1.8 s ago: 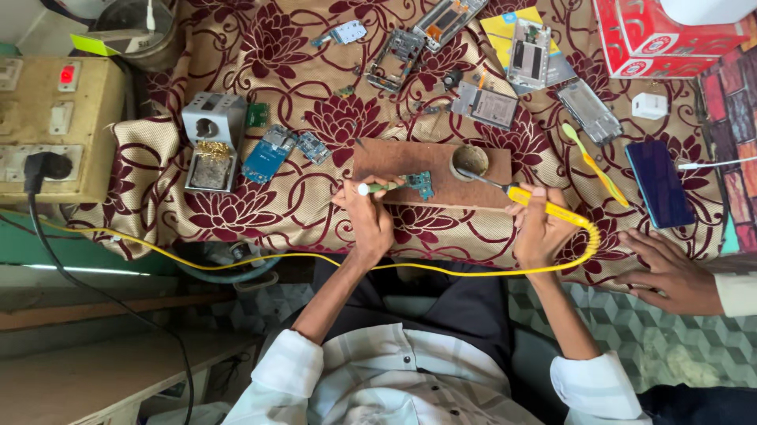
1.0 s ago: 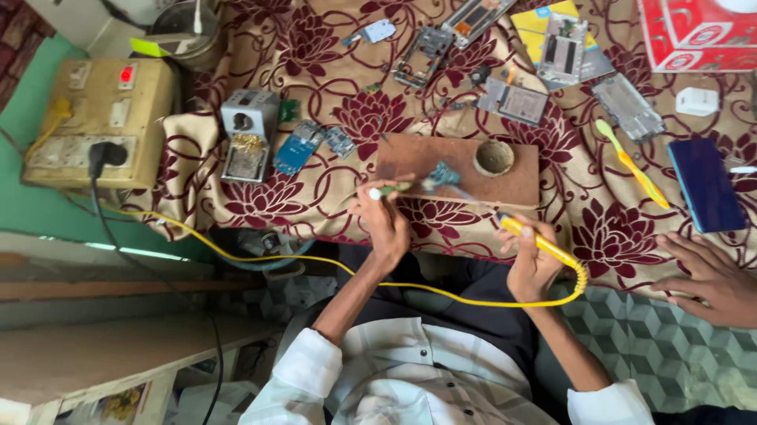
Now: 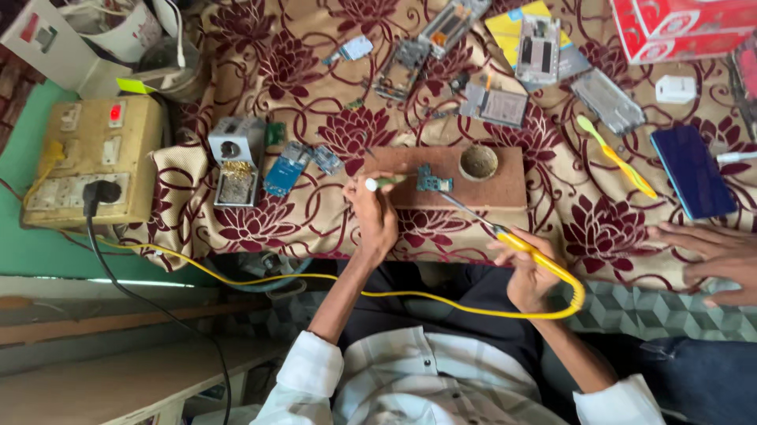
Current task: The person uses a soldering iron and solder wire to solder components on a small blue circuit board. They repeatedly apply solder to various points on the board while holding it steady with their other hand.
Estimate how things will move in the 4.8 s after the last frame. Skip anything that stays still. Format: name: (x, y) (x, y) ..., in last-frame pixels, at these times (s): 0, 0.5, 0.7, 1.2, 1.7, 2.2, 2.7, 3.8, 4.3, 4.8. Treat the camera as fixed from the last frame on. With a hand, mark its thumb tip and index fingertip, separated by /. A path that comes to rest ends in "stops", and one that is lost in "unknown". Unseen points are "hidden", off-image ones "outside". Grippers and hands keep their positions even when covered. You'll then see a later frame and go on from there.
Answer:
yellow soldering iron: (511, 240) (538, 207) (544, 208) (532, 207) (528, 206) (523, 207) (493, 180) (482, 172) (493, 178) (549, 190)
left hand: (382, 191)/(389, 175) (380, 188)/(384, 178) (382, 190)/(385, 181) (387, 199)/(392, 185) (385, 200)/(396, 184) (388, 206)/(396, 183) stops
right hand: (525, 250)/(519, 229) (573, 214)/(544, 204) (579, 201)/(549, 201) (561, 205)/(536, 201) (556, 203)/(531, 200) (544, 202)/(530, 206) (506, 164)/(509, 181) (482, 153)/(494, 173) (497, 160)/(503, 182) (576, 186)/(568, 190)

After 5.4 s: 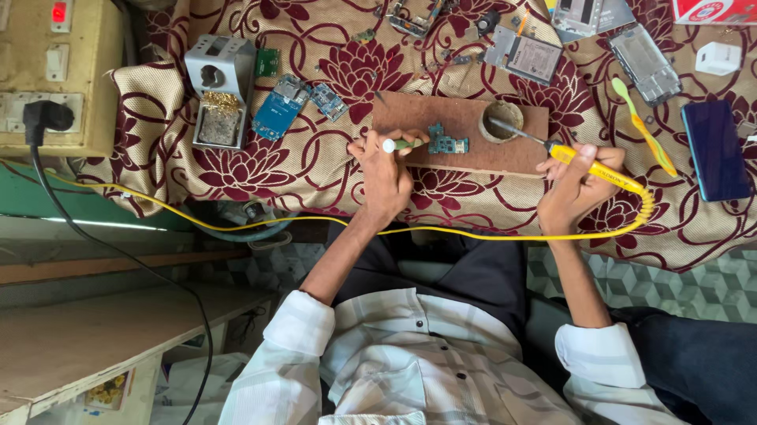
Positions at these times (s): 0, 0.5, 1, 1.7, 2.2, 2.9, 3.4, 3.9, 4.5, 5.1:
yellow soldering iron: (563, 153) (545, 193) (540, 181) (530, 192) (534, 184) (541, 184) (536, 184) (530, 192) (511, 196) (512, 167)
left hand: (398, 166)/(409, 141) (393, 145)/(398, 135) (396, 156)/(404, 140) (402, 157)/(412, 139) (399, 168)/(413, 146) (396, 170)/(407, 144) (396, 170)/(406, 146) (395, 170)/(406, 143) (396, 168)/(407, 141) (401, 172)/(408, 142)
right hand: (589, 147)/(579, 157) (570, 188)/(561, 194) (553, 185)/(549, 178) (536, 200)/(540, 183) (550, 188)/(539, 172) (564, 185)/(545, 177) (556, 186)/(540, 177) (545, 193)/(536, 184) (519, 195)/(519, 188) (515, 155)/(525, 172)

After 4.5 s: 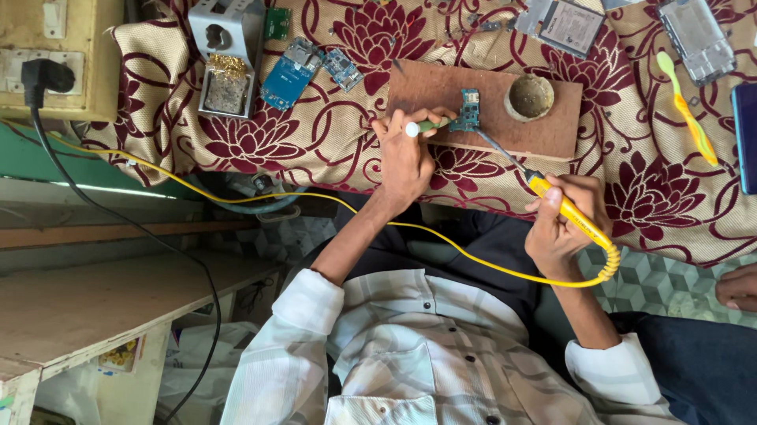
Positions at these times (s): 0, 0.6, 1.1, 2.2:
yellow soldering iron: (543, 188) (549, 155) (541, 126) (545, 100)
green screwdriver with white cap: (426, 125) (429, 129) (428, 127) (414, 111)
left hand: (417, 150)/(431, 121) (423, 155)/(433, 122) (422, 156)/(433, 126) (399, 122)/(429, 107)
right hand: (553, 187)/(553, 179) (555, 143)/(563, 161) (541, 111)/(553, 140) (528, 95)/(534, 104)

